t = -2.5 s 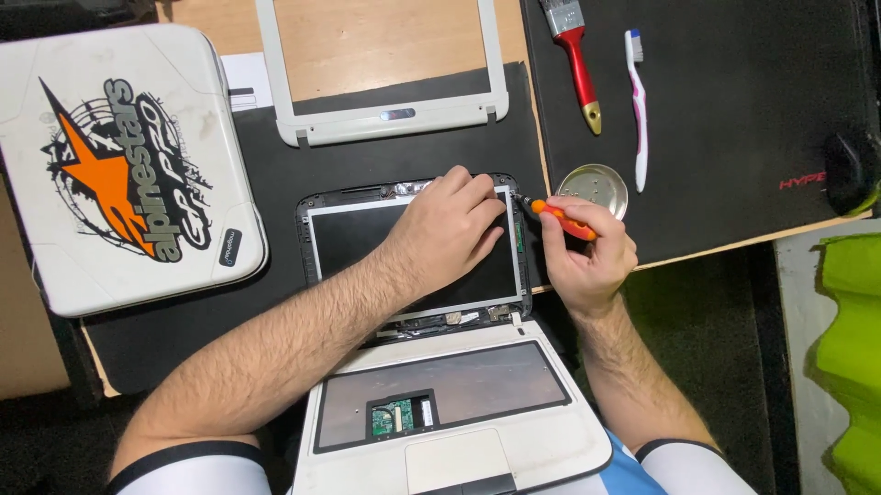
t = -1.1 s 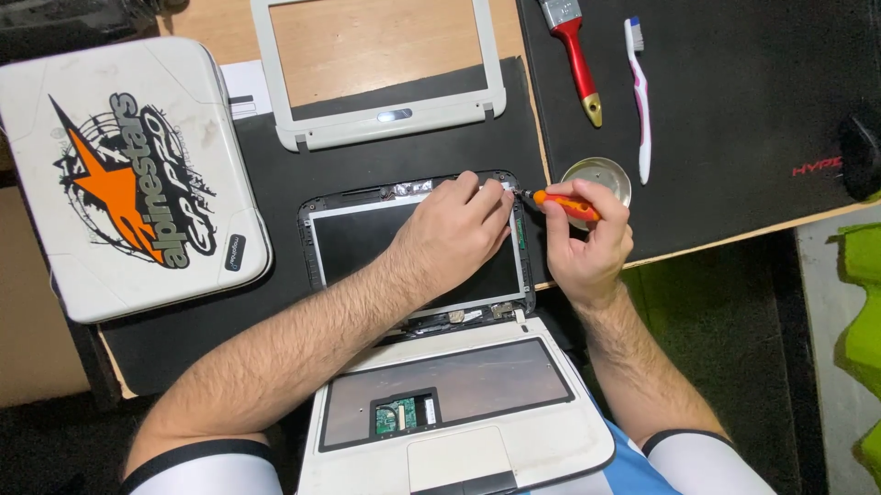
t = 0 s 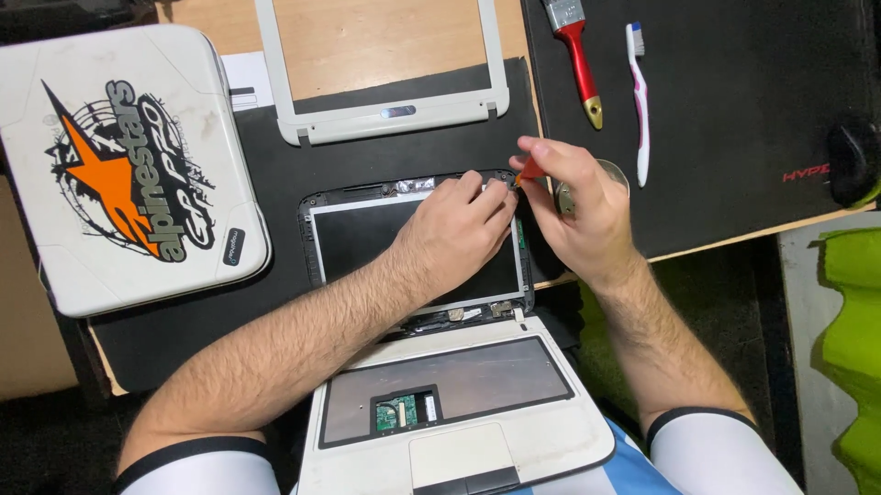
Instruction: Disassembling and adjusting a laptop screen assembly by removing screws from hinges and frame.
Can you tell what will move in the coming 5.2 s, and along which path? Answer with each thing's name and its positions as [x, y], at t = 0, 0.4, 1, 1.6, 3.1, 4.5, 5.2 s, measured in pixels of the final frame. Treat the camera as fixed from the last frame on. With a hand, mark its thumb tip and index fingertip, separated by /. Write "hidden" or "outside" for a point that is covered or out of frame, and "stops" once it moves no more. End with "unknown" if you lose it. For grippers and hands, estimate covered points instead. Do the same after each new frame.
red and orange screwdriver: [530, 169] [536, 169] [532, 169] [537, 177] [642, 183] [328, 266] [332, 266]
left hand: [508, 224]/[497, 201] [509, 226]/[500, 202] [506, 225]/[500, 202] [505, 226]/[500, 202] [319, 328]/[313, 305] [340, 333]/[322, 293] [343, 326]/[318, 284]
right hand: [523, 175]/[530, 145] [533, 172]/[553, 144] [520, 174]/[536, 155] [523, 176]/[549, 166] [623, 181]/[685, 174] [335, 292]/[316, 240] [337, 290]/[321, 239]

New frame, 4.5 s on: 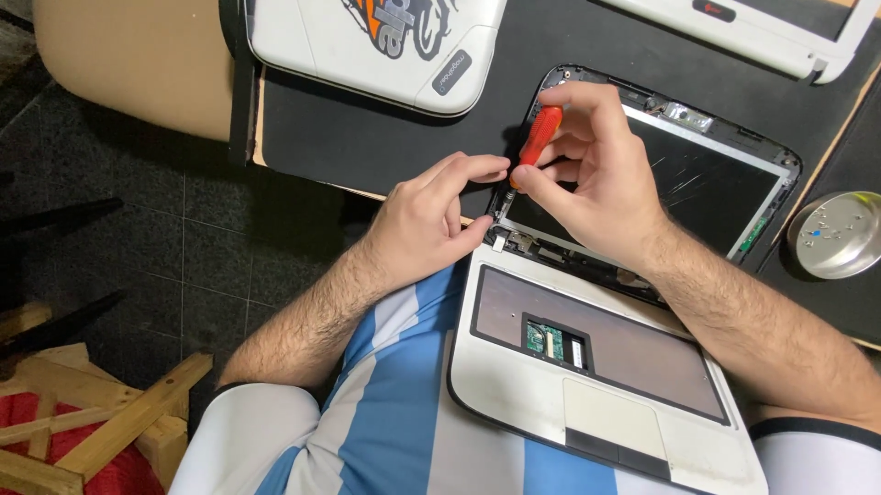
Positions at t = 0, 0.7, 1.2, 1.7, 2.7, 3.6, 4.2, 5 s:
red and orange screwdriver: [535, 143] [536, 145] [553, 140] [531, 164] [502, 216] [505, 225] [483, 220] [499, 218]
left hand: [484, 220]/[501, 169] [492, 214]/[504, 156] [492, 210]/[522, 136] [485, 208]/[513, 140] [490, 211]/[514, 150] [489, 210]/[516, 149] [494, 211]/[517, 148] [483, 209]/[516, 140]
right hand: [519, 175]/[547, 106] [518, 174]/[550, 108] [534, 160]/[576, 100] [513, 187]/[549, 132] [508, 224]/[500, 210] [502, 222]/[495, 228] [503, 209]/[483, 215] [498, 221]/[496, 218]

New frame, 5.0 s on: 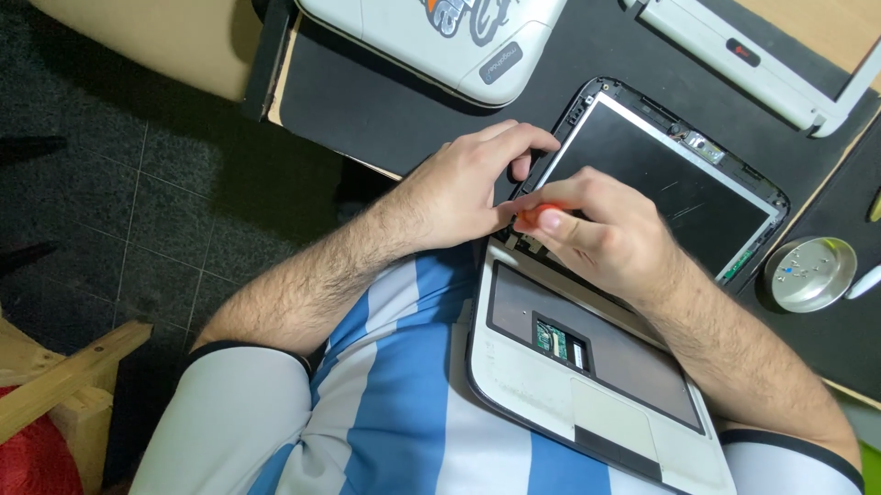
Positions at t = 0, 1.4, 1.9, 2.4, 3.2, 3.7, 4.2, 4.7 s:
red and orange screwdriver: [535, 216] [794, 251] outside [875, 286] [790, 324] [765, 318] [767, 320] [759, 317]
left hand: [507, 206]/[553, 143] [513, 202]/[554, 128] [528, 174]/[556, 131] [577, 168]/[609, 155] [708, 308]/[707, 303] [693, 309]/[698, 309] stops
right hand: [528, 220]/[539, 215] [735, 255]/outside [868, 283]/outside [849, 272]/outside [765, 316]/[851, 324] [742, 311]/[822, 315] [745, 312]/[824, 317] [738, 311]/[814, 311]

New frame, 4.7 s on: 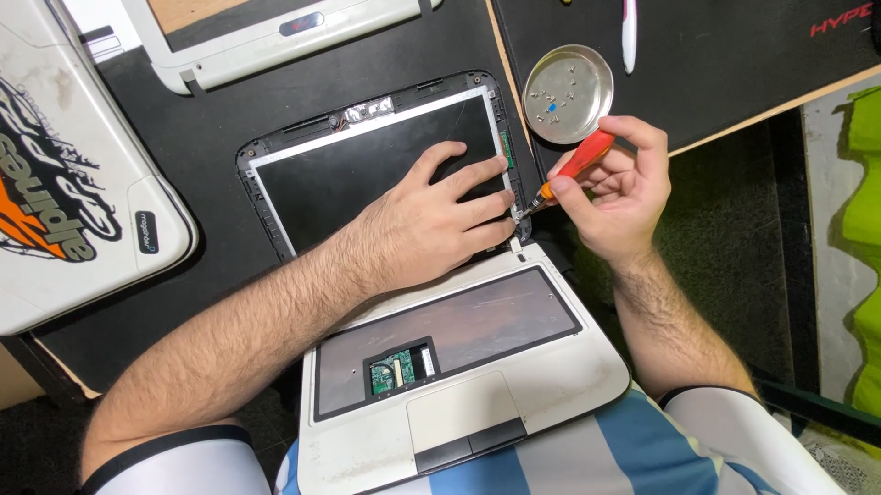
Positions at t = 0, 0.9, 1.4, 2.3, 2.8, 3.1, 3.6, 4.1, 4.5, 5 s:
red and orange screwdriver: [575, 165] [578, 166] [579, 178] [585, 193] [588, 195] [580, 196] [572, 207] [558, 224] [560, 219] [555, 211]
right hand: [556, 176]/[608, 119] [558, 174]/[615, 120] [549, 191]/[614, 144] [556, 200]/[616, 170] [564, 205]/[629, 171] [554, 206]/[616, 175] [544, 214]/[606, 191] [530, 226]/[563, 229] [537, 225]/[576, 216] [535, 216]/[566, 199]

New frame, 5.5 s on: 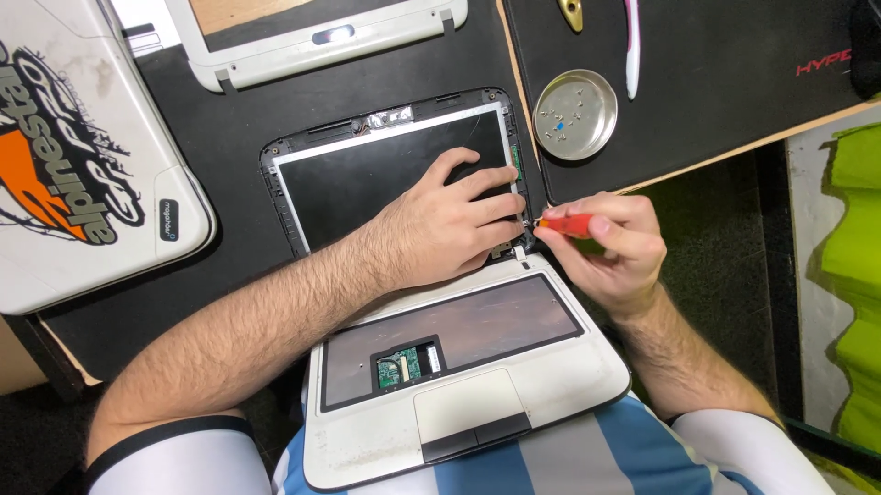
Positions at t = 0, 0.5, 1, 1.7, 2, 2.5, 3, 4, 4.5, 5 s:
red and orange screwdriver: [566, 226] [561, 227] [636, 158] [617, 98] [618, 95] [589, 82] [259, 81] [256, 93] [250, 100] [228, 156]
left hand: [490, 238]/[507, 229] [493, 237]/[506, 230] [498, 231]/[520, 228] [442, 211]/[441, 209] [301, 217]/[305, 208] [266, 205]/[268, 202] [264, 210]/[266, 205] [264, 203]/[266, 203] [272, 204]/[271, 202] [260, 208]/[267, 210]
right hand: [545, 225]/[586, 217] [538, 225]/[572, 220] [608, 158]/[686, 137] [588, 104]/[664, 68] [593, 98]/[668, 64] [565, 87]/[639, 42] [263, 110]/[235, 23] [257, 124]/[229, 49] [254, 130]/[222, 55] [247, 159]/[186, 139]

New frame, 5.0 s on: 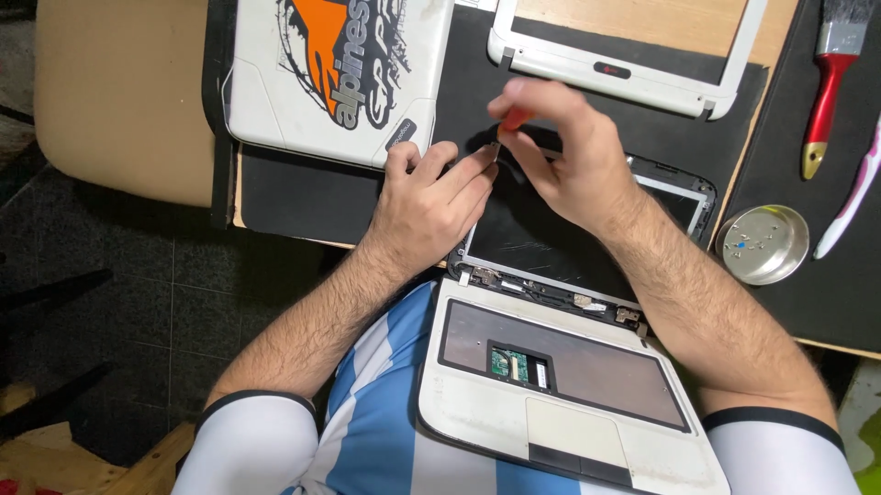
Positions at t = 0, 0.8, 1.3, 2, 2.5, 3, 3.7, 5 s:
red and orange screwdriver: [513, 120] [496, 133] [510, 130] [514, 131] [510, 127] [513, 126] [509, 127] outside
left hand: [486, 170]/[486, 175] [488, 180]/[488, 178] [487, 178]/[483, 182] [484, 181]/[480, 186] [485, 180]/[480, 187] [484, 180]/[481, 184] [486, 174]/[486, 173] [546, 96]/[577, 41]
right hand: [510, 128]/[514, 92] [489, 135]/[485, 102] [501, 132]/[517, 108] [502, 132]/[522, 111] [497, 134]/[511, 109] [492, 132]/[518, 109] [499, 131]/[519, 112] outside

